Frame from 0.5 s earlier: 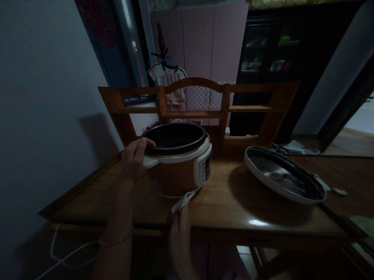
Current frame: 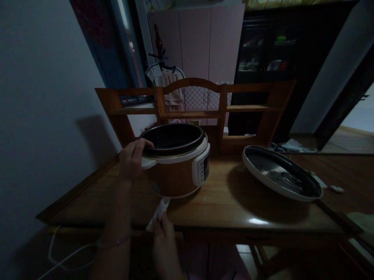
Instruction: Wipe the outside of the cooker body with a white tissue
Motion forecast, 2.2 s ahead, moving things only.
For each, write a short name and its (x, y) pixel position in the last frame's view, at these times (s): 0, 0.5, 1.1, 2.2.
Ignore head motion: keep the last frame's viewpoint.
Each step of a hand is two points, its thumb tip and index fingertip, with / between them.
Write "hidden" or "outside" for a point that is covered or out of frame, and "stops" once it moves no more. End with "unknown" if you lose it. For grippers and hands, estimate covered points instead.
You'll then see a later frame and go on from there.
white tissue: (159, 212) (226, 190) (176, 174) (159, 202)
right hand: (156, 219)/(155, 210) (225, 206)/(225, 197) (184, 188)/(171, 171) (162, 216)/(159, 212)

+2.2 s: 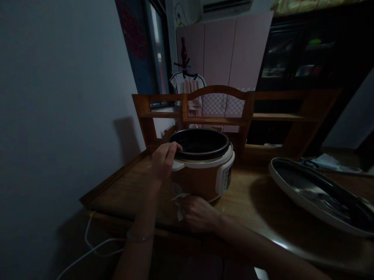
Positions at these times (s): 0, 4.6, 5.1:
white tissue: (180, 205) hidden (256, 202)
left hand: (175, 144)/(182, 151) (189, 144)/(187, 153) (189, 144)/(185, 153)

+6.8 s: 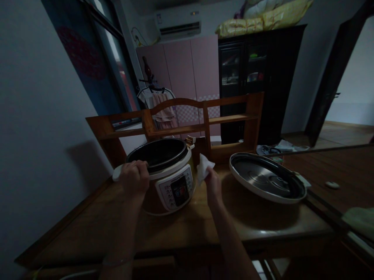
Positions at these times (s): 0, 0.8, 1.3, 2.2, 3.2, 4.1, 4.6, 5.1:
white tissue: (204, 168) (200, 185) (199, 182) (195, 175) (166, 182) (192, 173) (183, 190) (184, 202)
right hand: (207, 163)/(200, 166) (200, 175)/(198, 176) unknown

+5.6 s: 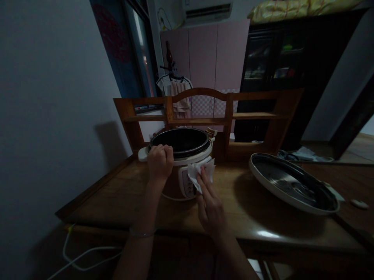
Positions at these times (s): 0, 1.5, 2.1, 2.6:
white tissue: (200, 174) (200, 198) (200, 198) (224, 200)
right hand: (202, 196)/(198, 176) (202, 215)/(197, 197) (201, 214)/(197, 197) (230, 210)/(224, 202)

